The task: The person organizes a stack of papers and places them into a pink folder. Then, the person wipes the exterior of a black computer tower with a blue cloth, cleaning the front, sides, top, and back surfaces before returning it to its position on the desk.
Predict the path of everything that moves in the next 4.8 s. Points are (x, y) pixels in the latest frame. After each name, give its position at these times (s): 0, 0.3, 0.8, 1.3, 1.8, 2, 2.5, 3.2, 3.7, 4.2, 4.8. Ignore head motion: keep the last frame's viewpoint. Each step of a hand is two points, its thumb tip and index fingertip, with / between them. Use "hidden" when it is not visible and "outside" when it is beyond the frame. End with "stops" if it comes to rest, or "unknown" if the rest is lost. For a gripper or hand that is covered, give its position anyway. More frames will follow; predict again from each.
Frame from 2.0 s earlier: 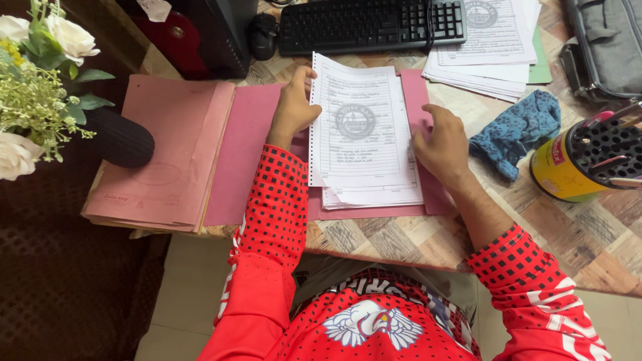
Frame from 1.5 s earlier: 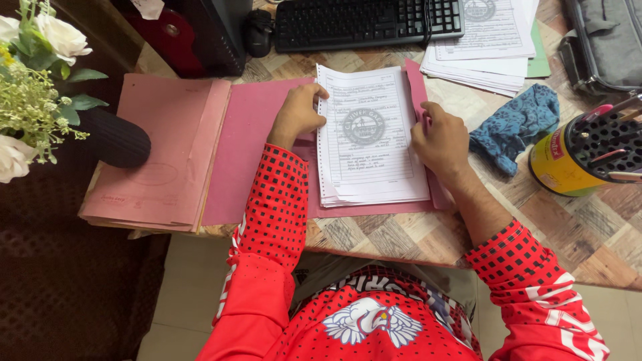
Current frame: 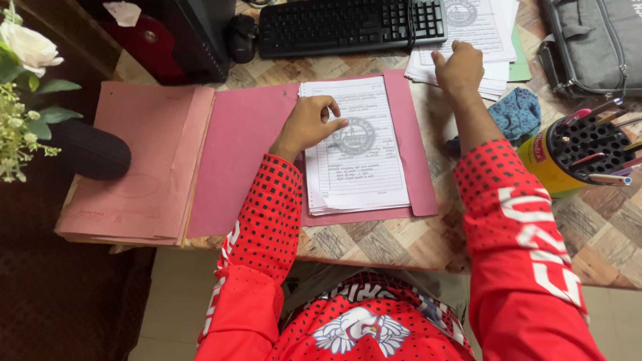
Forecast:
white printed sheet with round seal: (464, 15) (461, 11) (474, 42) (417, 120) (339, 85) (351, 77) (351, 83) (338, 85) (278, 145) (322, 127) (336, 132)
left hand: (345, 124)/(336, 117) (346, 122)/(334, 120) (348, 120)/(338, 119) (345, 95)/(348, 82) (339, 101)/(327, 64) (328, 98)/(312, 57) (324, 98)/(292, 42) (327, 84)/(324, 68) (265, 69)/(306, 45) (297, 69)/(283, 48) (308, 102)/(304, 85)
right hand: (434, 55)/(452, 50) (433, 56)/(444, 58) (452, 68)/(454, 73) (390, 121)/(394, 125) (355, 156)/(365, 135) (375, 128)/(403, 93) (406, 118)/(421, 93) (405, 126)/(410, 115) (341, 189)/(333, 184) (397, 130)/(395, 126) (383, 145)/(394, 113)

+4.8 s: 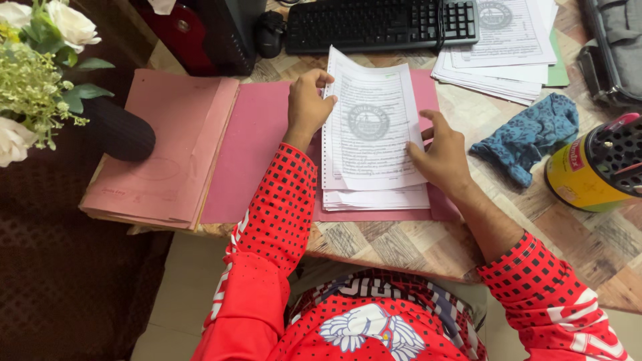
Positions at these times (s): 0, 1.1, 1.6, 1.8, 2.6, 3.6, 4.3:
white printed sheet with round seal: (370, 122) (374, 135) (378, 133) (379, 132) (406, 124) stops
white printed sheet with round seal: (498, 19) (498, 19) (498, 19) (498, 19) (498, 19) (538, 8) (589, 59)
left hand: (335, 99)/(331, 81) (335, 124)/(329, 104) (337, 127)/(327, 105) (337, 126)/(328, 105) (460, 75)/(456, 56) (466, 74)/(463, 74) (463, 106)/(465, 107)
right hand: (409, 144)/(423, 112) (431, 132)/(432, 120) (427, 133)/(429, 125) (421, 135)/(426, 128) (423, 151)/(424, 148) (469, 96)/(470, 94) (506, 89)/(517, 84)

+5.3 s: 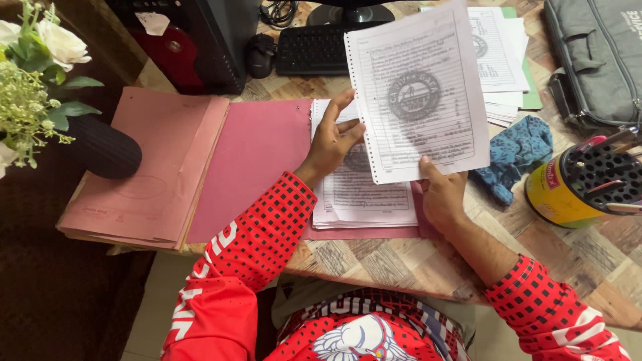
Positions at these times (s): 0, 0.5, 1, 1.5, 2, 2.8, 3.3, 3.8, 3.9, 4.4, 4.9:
white printed sheet with round seal: (415, 94) (410, 86) (426, 101) (321, 127) (335, 136) (349, 136) (353, 151) (359, 159) stops
left hand: (362, 126)/(353, 91) (355, 132)/(349, 89) (334, 115)/(347, 81) (312, 100)/(342, 80) (314, 95)/(325, 71) (309, 118)/(312, 97) (311, 137)/(313, 118) (316, 148)/(320, 127) (316, 148)/(320, 127) (322, 151)/(321, 130) (314, 145)/(311, 134)
right hand: (425, 160)/(428, 145) (420, 156)/(423, 143) (411, 168)/(425, 144) (389, 198)/(345, 187) (383, 193)/(386, 159) (422, 149)/(433, 133) (405, 170)/(420, 136) (426, 157)/(425, 139) (426, 158)/(425, 140) (414, 158)/(417, 150) (410, 167)/(423, 146)

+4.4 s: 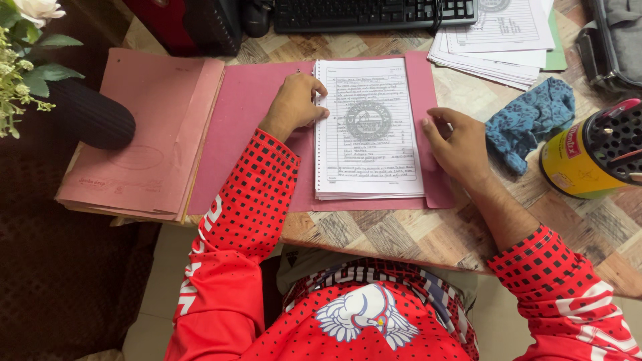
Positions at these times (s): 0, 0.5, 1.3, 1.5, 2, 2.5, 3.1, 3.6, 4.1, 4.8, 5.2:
white printed sheet with round seal: (368, 124) (367, 123) (376, 130) (392, 127) (395, 127) (395, 127) (395, 127) hidden hidden hidden hidden
pink folder: (310, 137) (310, 137) (316, 139) (332, 138) (337, 134) (334, 131) (378, 137) (403, 134) (414, 108) (425, 36) (454, 3)
left hand: (325, 116)/(324, 93) (316, 110)/(313, 97) (326, 114)/(322, 102) (329, 115)/(321, 95) (263, 103)/(221, 92) (247, 103)/(216, 89) (378, 29)/outside (376, 88)/(365, 68) (359, 73)/(320, 14) (360, 77)/(354, 58) (368, 84)/(370, 81)
right hand: (427, 121)/(431, 112) (422, 132)/(438, 107) (426, 132)/(429, 128) (441, 130)/(443, 121) (443, 131)/(446, 120) (440, 130)/(444, 117) (441, 134)/(445, 118) (460, 110)/(442, 109) (465, 112)/(471, 74) (448, 98)/(447, 94) (457, 92)/(458, 87)

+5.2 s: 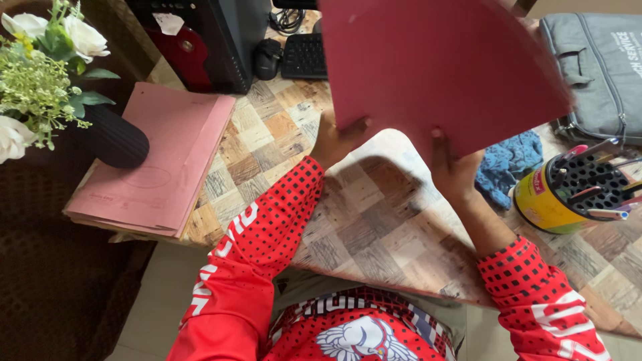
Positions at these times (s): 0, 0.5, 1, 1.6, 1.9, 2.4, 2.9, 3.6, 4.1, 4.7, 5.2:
pink folder: (431, 65) (431, 72) (395, 56) (415, 89) (388, 98) (386, 94) (374, 88) (241, 166) (170, 162) (148, 148) (135, 154)
black vase with white flowers: (108, 134) (108, 134) (108, 134) (108, 134) (108, 134) (108, 134) (108, 134) (108, 134) (107, 147) (52, 150) (76, 153)
left hand: (366, 122)/(367, 120) (364, 131)/(365, 124) (361, 119)/(363, 109) (316, 100)/(319, 68) (334, 100)/(329, 88) (335, 108)/(323, 87) (342, 116)/(295, 100) (242, 172)/(219, 141) (147, 153)/(107, 153) (82, 142)/(34, 140) (107, 154)/(65, 148)
right hand: (436, 130)/(437, 127) (433, 132)/(434, 129) (450, 127)/(455, 103) (468, 131)/(472, 121) (472, 127)/(468, 119) (453, 135)/(451, 125) (415, 150)/(428, 133) (329, 167)/(323, 153) (260, 175)/(261, 162) (225, 171)/(228, 151) (200, 170)/(203, 167)

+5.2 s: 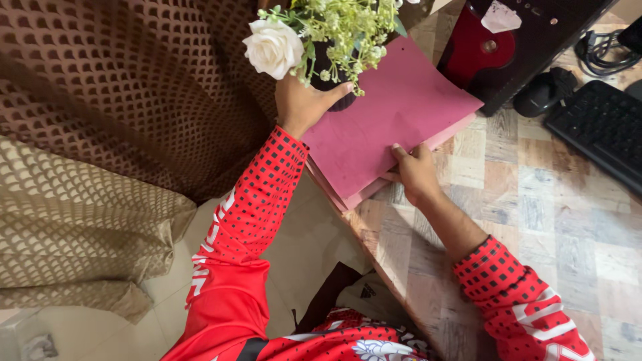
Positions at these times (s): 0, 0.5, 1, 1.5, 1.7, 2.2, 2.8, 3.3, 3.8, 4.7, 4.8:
pink folder: (383, 118) (385, 127) (394, 126) (389, 132) stops
black vase with white flowers: (333, 72) (353, 85) (367, 92) (374, 92) stops
black computer tower: (517, 45) (517, 45) (517, 45) (517, 45) (517, 45) (517, 45) (577, 20) outside (592, 54) (606, 180) (619, 214)
left hand: (351, 86)/(324, 55) (370, 100)/(338, 72) (383, 107)/(360, 78) (382, 113)/(338, 90) (432, 140)/(407, 121) (624, 70)/(608, 9) outside outside unknown
right hand: (395, 145)/(397, 141) (396, 148)/(393, 158) (398, 158)/(402, 175) (439, 191)/(440, 197) (488, 208)/(485, 209) (552, 224)/(542, 226) (542, 226)/(535, 221) (532, 179)/(532, 166) (542, 170)/(571, 143) (530, 357)/(549, 335) outside

